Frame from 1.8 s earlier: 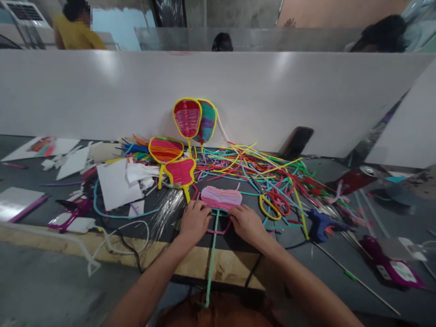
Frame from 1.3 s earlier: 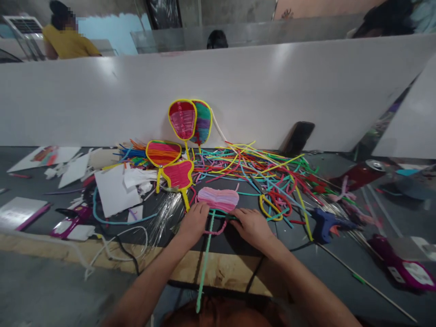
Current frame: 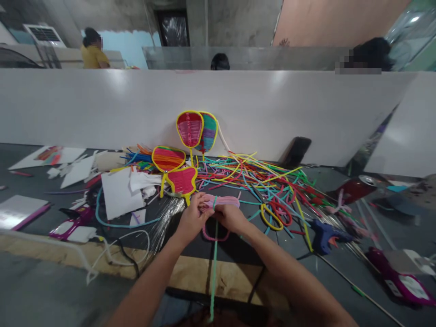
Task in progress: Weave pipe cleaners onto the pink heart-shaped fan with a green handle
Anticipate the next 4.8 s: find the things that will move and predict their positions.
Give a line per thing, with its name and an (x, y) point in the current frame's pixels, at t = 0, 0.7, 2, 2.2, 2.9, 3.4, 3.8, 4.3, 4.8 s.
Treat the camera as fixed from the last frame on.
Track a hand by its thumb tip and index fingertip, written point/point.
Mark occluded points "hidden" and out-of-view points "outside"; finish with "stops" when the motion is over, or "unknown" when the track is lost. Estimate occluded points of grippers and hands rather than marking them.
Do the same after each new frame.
pink heart-shaped fan with green handle: (221, 204) (221, 210) (221, 206) (222, 207) (222, 208) (222, 207) (221, 204) (231, 202) (230, 207)
teal pipe cleaner: (215, 203) (227, 221) (220, 215) (221, 215) (222, 217) (222, 216) (221, 214) (232, 212) (231, 217)
left hand: (210, 208)/(207, 197) (215, 213)/(216, 217) (213, 212)/(215, 212) (213, 213)/(216, 211) (215, 213)/(216, 213) (214, 215)/(217, 213) (211, 218)/(217, 212) (224, 217)/(233, 212) (224, 214)/(227, 214)
right hand: (213, 213)/(214, 216) (249, 222)/(249, 226) (232, 215)/(229, 217) (232, 215)/(229, 217) (233, 216)/(230, 217) (234, 215)/(230, 217) (233, 214)/(230, 214) (240, 209)/(241, 213) (243, 215)/(236, 212)

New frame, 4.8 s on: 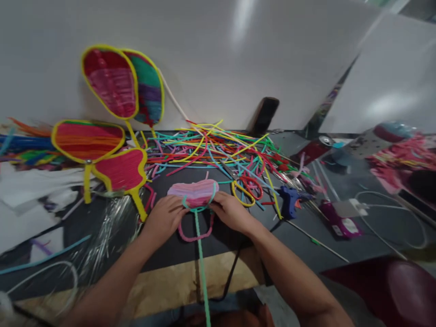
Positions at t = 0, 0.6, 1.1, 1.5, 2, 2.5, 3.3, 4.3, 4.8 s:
teal pipe cleaner: (197, 210) (196, 210) (196, 209) (197, 209) (195, 205) (195, 203) (195, 205) (192, 203) (190, 200)
right hand: (211, 205)/(202, 204) (209, 206)/(203, 208) (208, 205)/(203, 206) (209, 206)/(204, 207) (206, 205)/(203, 204) (205, 204)/(203, 203) (201, 204)/(197, 203) stops

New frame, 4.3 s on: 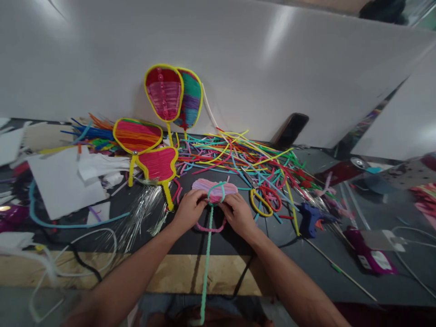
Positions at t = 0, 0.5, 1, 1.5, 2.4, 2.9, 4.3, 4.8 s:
pink heart-shaped fan with green handle: (213, 193) (214, 194) (216, 193) (217, 194) (217, 194) (218, 196) (225, 184) (225, 186)
left hand: (207, 199)/(210, 197) (208, 200)/(209, 199) (211, 204)/(215, 203) (212, 197)/(210, 204) (211, 197)/(209, 204) (203, 197)/(203, 199) (208, 185)/(202, 186) (209, 186)/(202, 188)
right hand: (220, 203)/(216, 203) (221, 203)/(217, 203) (218, 202)/(213, 203) (225, 203)/(219, 202) (221, 209)/(215, 206) (224, 213)/(220, 211) (241, 202)/(238, 204) (241, 203)/(241, 209)

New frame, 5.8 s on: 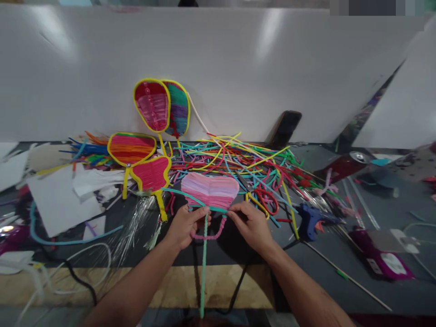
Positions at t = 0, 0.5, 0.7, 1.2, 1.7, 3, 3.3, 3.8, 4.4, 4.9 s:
pink heart-shaped fan with green handle: (208, 196) (209, 196) (209, 196) (213, 198) (214, 199) (219, 195) stops
left hand: (210, 208)/(205, 210) (210, 208)/(206, 211) (210, 208)/(206, 211) (212, 209)/(209, 214) (209, 206)/(205, 212) (197, 201)/(192, 201) (197, 202)/(191, 204) (196, 202)/(190, 201) (195, 208)/(192, 205) (196, 199)/(196, 200)
right hand: (230, 212)/(229, 214) (228, 213)/(226, 219) (228, 214)/(227, 220) (229, 217)/(226, 218) (229, 216)/(223, 215) (232, 214)/(226, 205) (234, 209)/(229, 202) (233, 210)/(229, 204) (231, 213)/(225, 208) (232, 211)/(227, 209)

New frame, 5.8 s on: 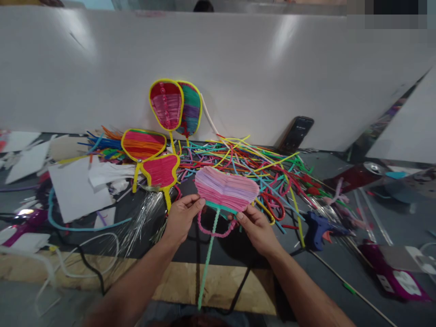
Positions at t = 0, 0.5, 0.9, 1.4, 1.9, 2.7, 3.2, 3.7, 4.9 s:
pink heart-shaped fan with green handle: (224, 194) (218, 198) (216, 199) (215, 198) (216, 197) (216, 197) (211, 193) stops
left hand: (206, 200)/(204, 200) (214, 210)/(217, 205) (215, 210)/(217, 211) (216, 209)/(216, 210) (216, 209)/(216, 211) (217, 210)/(217, 210) (214, 206)/(211, 208) (213, 203)/(211, 205) (212, 202)/(211, 205)
right hand: (238, 214)/(233, 212) (235, 217)/(229, 215) (235, 218)/(229, 219) (235, 218)/(230, 222) (235, 216)/(231, 221) (234, 215)/(231, 220) (253, 197)/(247, 188) (295, 147)/(296, 148) (306, 145)/(306, 141)

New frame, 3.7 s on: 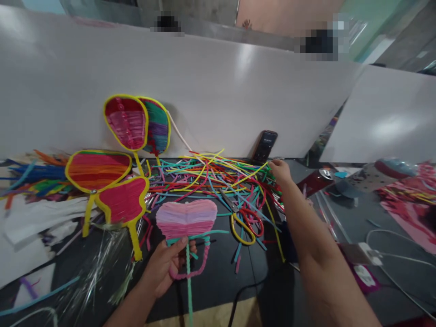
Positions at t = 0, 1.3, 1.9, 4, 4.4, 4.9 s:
right hand: (266, 160)/(267, 160) (275, 157)/(275, 152) (272, 170)/(266, 159) (271, 161)/(268, 157) (278, 157)/(275, 152) (221, 234)/(217, 224)

